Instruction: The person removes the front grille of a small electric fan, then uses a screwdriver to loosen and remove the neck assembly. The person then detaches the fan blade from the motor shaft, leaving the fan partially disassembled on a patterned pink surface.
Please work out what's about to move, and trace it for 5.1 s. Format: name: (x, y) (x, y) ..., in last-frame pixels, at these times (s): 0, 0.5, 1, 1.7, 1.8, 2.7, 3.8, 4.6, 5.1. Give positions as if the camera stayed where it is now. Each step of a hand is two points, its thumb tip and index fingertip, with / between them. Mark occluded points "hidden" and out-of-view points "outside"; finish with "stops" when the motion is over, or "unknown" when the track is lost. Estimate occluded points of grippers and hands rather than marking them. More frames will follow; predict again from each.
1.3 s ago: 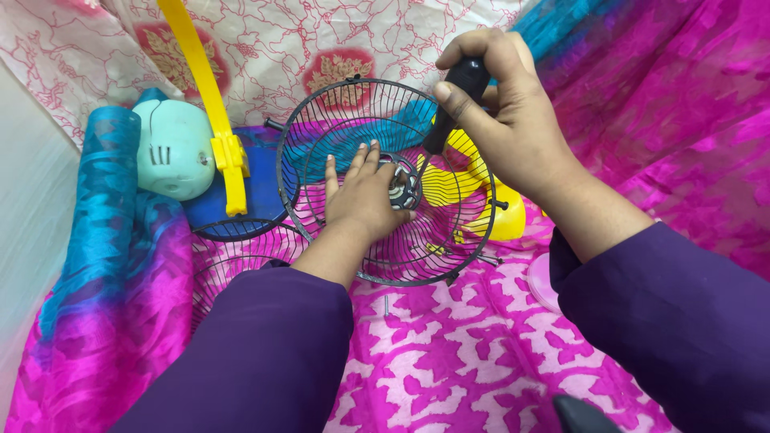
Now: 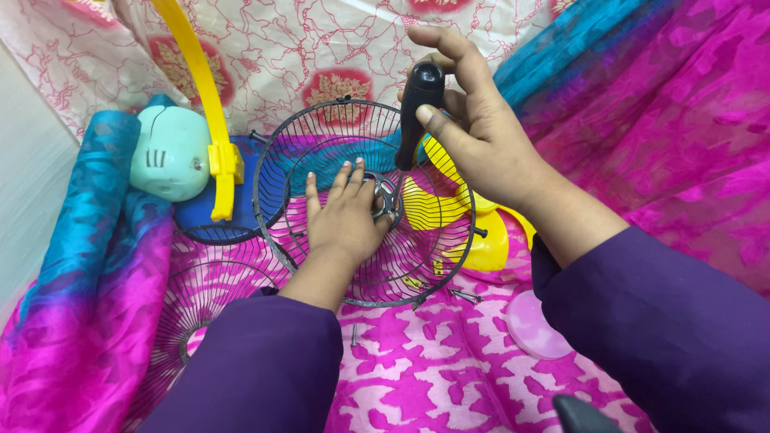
black-handled screwdriver: (410, 135) (407, 144) (428, 146) (427, 153) (425, 152) (426, 140) (417, 143) (431, 144) (422, 144)
right hand: (421, 119)/(416, 48) (408, 128)/(405, 76) (423, 130)/(447, 80) (425, 126)/(452, 91) (426, 121)/(448, 84) (434, 117)/(450, 65) (436, 112)/(442, 77) (449, 105)/(464, 85) (426, 103)/(450, 86)

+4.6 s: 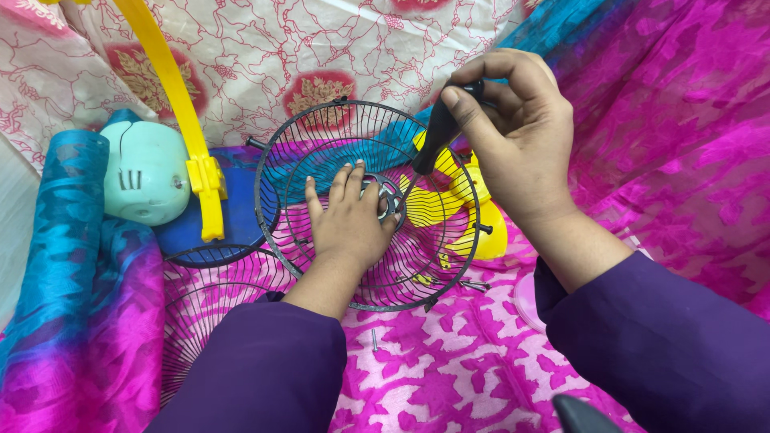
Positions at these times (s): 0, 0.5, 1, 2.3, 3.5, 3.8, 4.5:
black-handled screwdriver: (436, 138) (427, 139) (429, 154) (435, 136) (432, 135) (428, 131) (428, 142)
right hand: (452, 97)/(465, 74) (428, 96)/(451, 77) (420, 117)/(463, 103) (475, 97)/(464, 71) (450, 97)/(455, 70) (446, 101)/(449, 70) (441, 103)/(440, 70)

